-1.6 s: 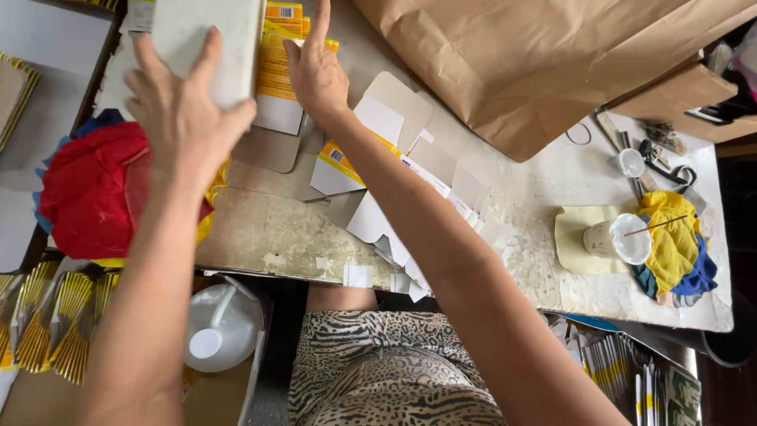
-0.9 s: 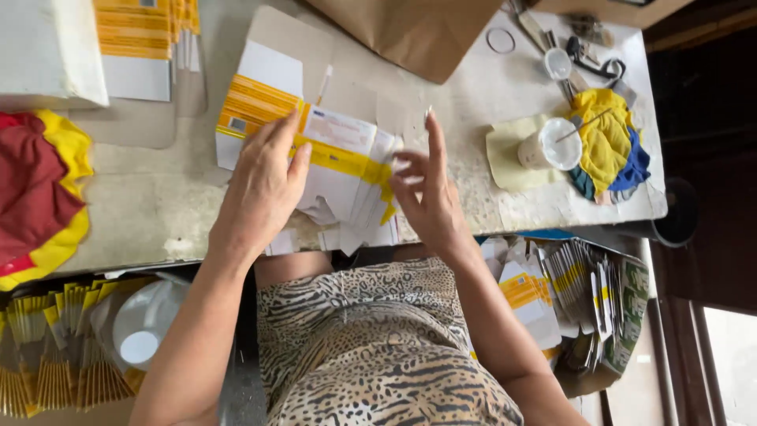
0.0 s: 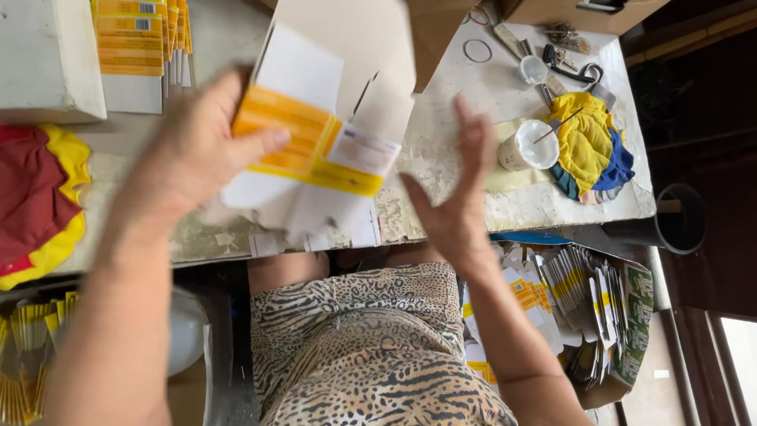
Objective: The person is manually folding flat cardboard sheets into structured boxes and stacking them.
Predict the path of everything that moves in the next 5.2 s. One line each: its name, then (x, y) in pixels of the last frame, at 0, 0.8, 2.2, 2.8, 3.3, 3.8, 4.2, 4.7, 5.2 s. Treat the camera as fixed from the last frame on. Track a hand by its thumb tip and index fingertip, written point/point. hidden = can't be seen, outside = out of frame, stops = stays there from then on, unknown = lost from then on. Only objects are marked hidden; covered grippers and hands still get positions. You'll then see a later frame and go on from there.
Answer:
yellow-white cardboard carton: hidden (335, 137) (352, 208) (355, 206) (359, 218) (357, 220) (359, 220) (359, 223) (361, 235)
left hand: (289, 128)/(281, 97) (278, 134)/(255, 87) (321, 213)/(300, 161) (312, 203)/(300, 160) (345, 229)/(313, 184) (346, 233)/(315, 187) (349, 231)/(314, 209) (333, 230)/(309, 208) (328, 237)/(331, 221)
right hand: (405, 170)/(492, 117) (387, 146)/(426, 68) (390, 209)/(453, 136) (550, 178)/(530, 155) (432, 176)/(427, 157) (432, 179)/(408, 165) (361, 190)/(336, 179) (380, 211)/(396, 163) (400, 215)/(413, 175)

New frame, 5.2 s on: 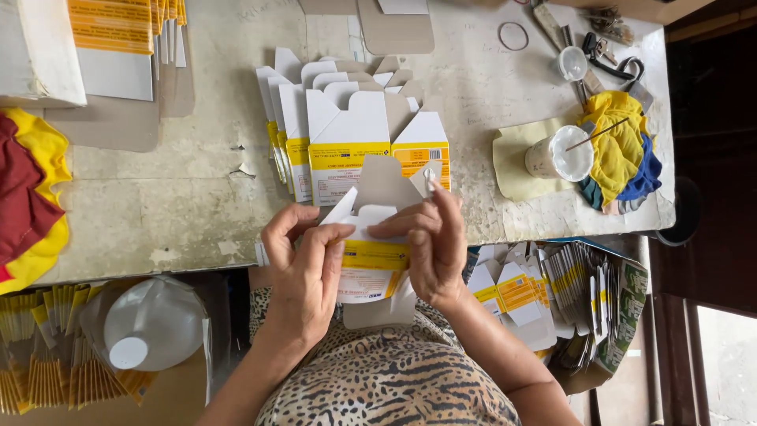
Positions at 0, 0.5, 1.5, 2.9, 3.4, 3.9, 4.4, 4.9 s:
yellow-white cardboard carton: (376, 246) (379, 249) (383, 268) (367, 250) (383, 270) (409, 263) (420, 266) (429, 263)
left hand: (338, 243)/(342, 226) (341, 245)/(344, 248) (360, 238)/(357, 231) (347, 265)/(356, 223) (394, 294)/(407, 259) (429, 288)/(414, 202) (435, 262)/(444, 216) (440, 240)/(442, 206)
right hand: (421, 227)/(444, 188) (450, 200)/(487, 160) (424, 201)/(453, 151) (412, 209)/(470, 147) (399, 288)/(456, 170) (421, 285)/(476, 170) (448, 256)/(490, 173) (497, 244)/(487, 226)

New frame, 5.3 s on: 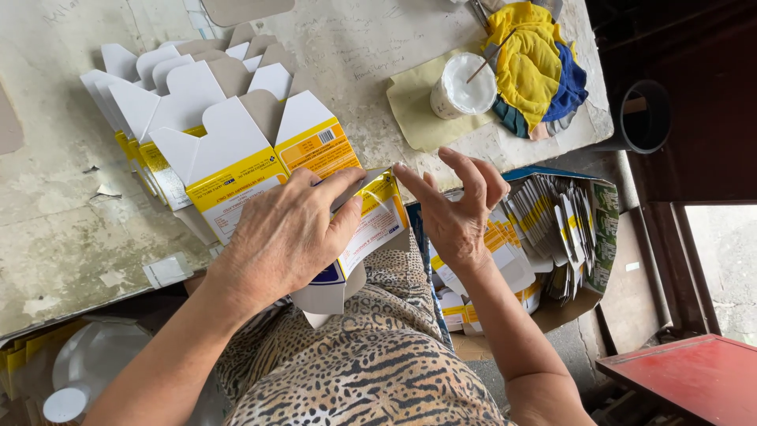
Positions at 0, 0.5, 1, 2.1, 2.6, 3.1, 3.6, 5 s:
red and yellow cloth pad: outside outside outside outside outside outside outside (169, 215)
yellow-white cardboard carton: (355, 234) (357, 237) (368, 230) (331, 245) (289, 267) (287, 267) (254, 220) (272, 171)
left hand: (353, 206)/(358, 175) (355, 210)/(353, 182) (373, 211)/(366, 175) (326, 233)/(327, 169) (276, 273)/(251, 248) (269, 281)/(252, 266) (191, 216)/(157, 180) (237, 214)/(227, 181)
right hand: (424, 178)/(400, 171) (424, 181)/(424, 160) (415, 178)/(437, 119) (395, 162)/(451, 105) (342, 206)/(381, 155) (352, 213)/(376, 179) (261, 140)/(260, 79) (230, 109)/(211, 30)

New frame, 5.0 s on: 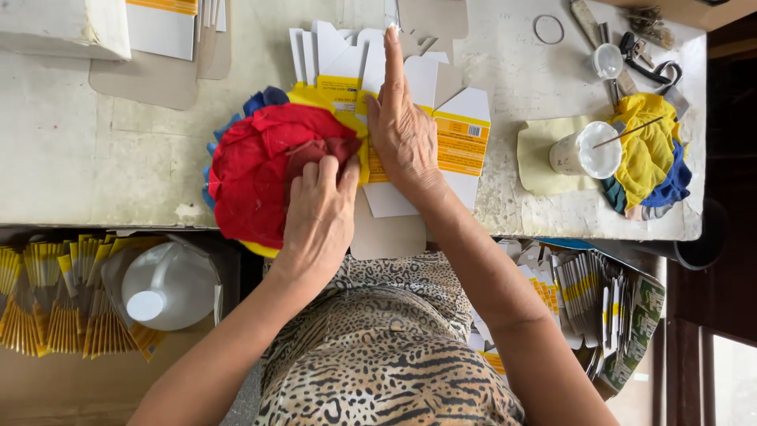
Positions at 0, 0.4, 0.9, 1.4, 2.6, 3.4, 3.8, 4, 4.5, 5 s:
white block weight: (65, 28) (65, 28) (65, 28) outside (124, 16) stops
red and yellow cloth pad: (284, 168) (11, 126) (76, 162) stops
yellow-white cardboard carton: (396, 166) (366, 163) (295, 47) outside (217, 27) stops
yellow-white cardboard carton: (444, 136) (444, 136) (444, 136) (444, 136) (444, 136) (444, 136) (444, 136) (444, 136) (444, 136) (421, 144)
left hand: (344, 190)/(348, 158) (14, 150)/(19, 127) outside (153, 7)/outside unknown
right hand: (372, 100)/(401, 34) (378, 91)/(413, 26) outside outside (490, 167)/(565, 153) (480, 174)/(555, 154) (485, 173)/(560, 155) (482, 178)/(558, 158) (483, 174)/(565, 157) (425, 184)/(504, 115)

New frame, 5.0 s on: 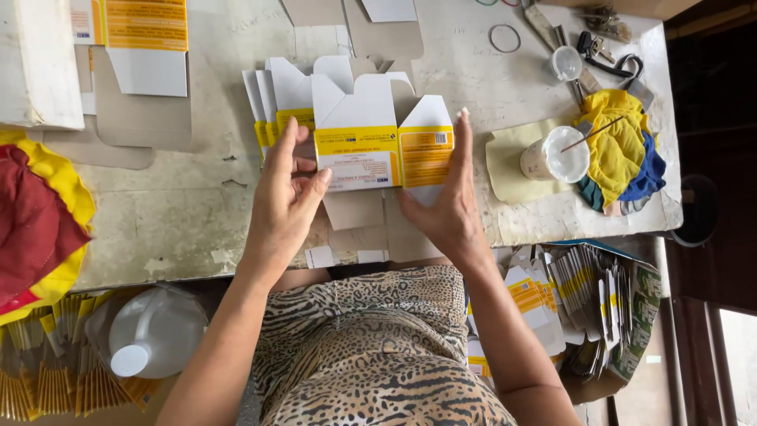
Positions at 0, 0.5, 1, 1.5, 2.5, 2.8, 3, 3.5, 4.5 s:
yellow-white cardboard carton: (384, 160) (360, 222) (368, 229) (371, 218) (361, 230) (361, 226) (352, 232) (350, 233) (348, 264)
left hand: (325, 171)/(300, 120) (307, 197)/(313, 211) (329, 235)/(308, 180) (316, 215)/(306, 169) (353, 246)/(312, 196) (353, 242)/(312, 195) (351, 243)/(309, 212) (307, 230)/(296, 216) (301, 238)/(301, 238)
right hand: (398, 195)/(462, 121) (389, 260)/(445, 144) (410, 229)/(480, 159) (586, 188)/(565, 166) (446, 181)/(415, 164) (405, 187)/(384, 174) (357, 200)/(316, 183) (384, 206)/(430, 154) (389, 212)/(403, 168)

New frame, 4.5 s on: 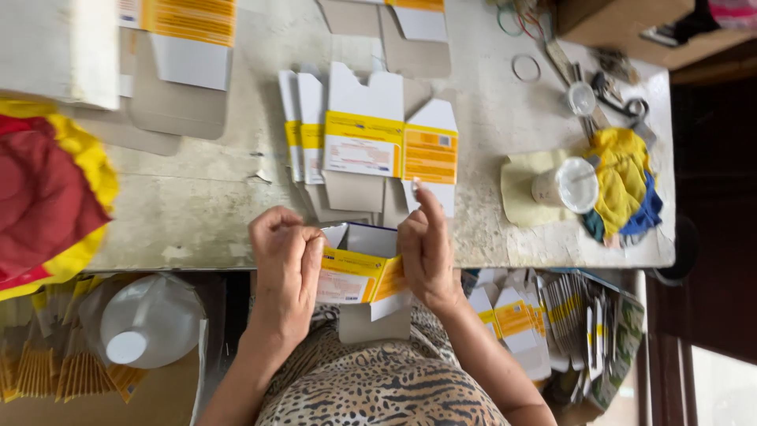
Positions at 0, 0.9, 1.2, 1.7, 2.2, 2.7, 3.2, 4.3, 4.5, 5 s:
white block weight: (59, 52) outside outside (124, 14) (121, 33) stops
yellow-white cardboard carton: (364, 275) (221, 31) (159, 15) (211, 39) stops
yellow-white cardboard carton: (390, 148) (390, 148) (390, 148) (390, 148) (389, 157) (372, 230) (373, 227) (377, 244) stops
left hand: (321, 244)/(321, 243) (95, 42)/outside (39, 26)/outside (150, 62)/outside (337, 166)/(313, 108) (324, 203)/(338, 222) (336, 241)/(319, 186) (364, 253)/(331, 196) (362, 250)/(330, 195) (367, 249)/(335, 207)
right hand: (406, 229)/(425, 188) outside outside (284, 1)/outside (416, 193)/(480, 120) (411, 276)/(458, 162) (413, 235)/(486, 177) (450, 206)/(442, 192) (454, 210)/(437, 195) (442, 201)/(431, 188)

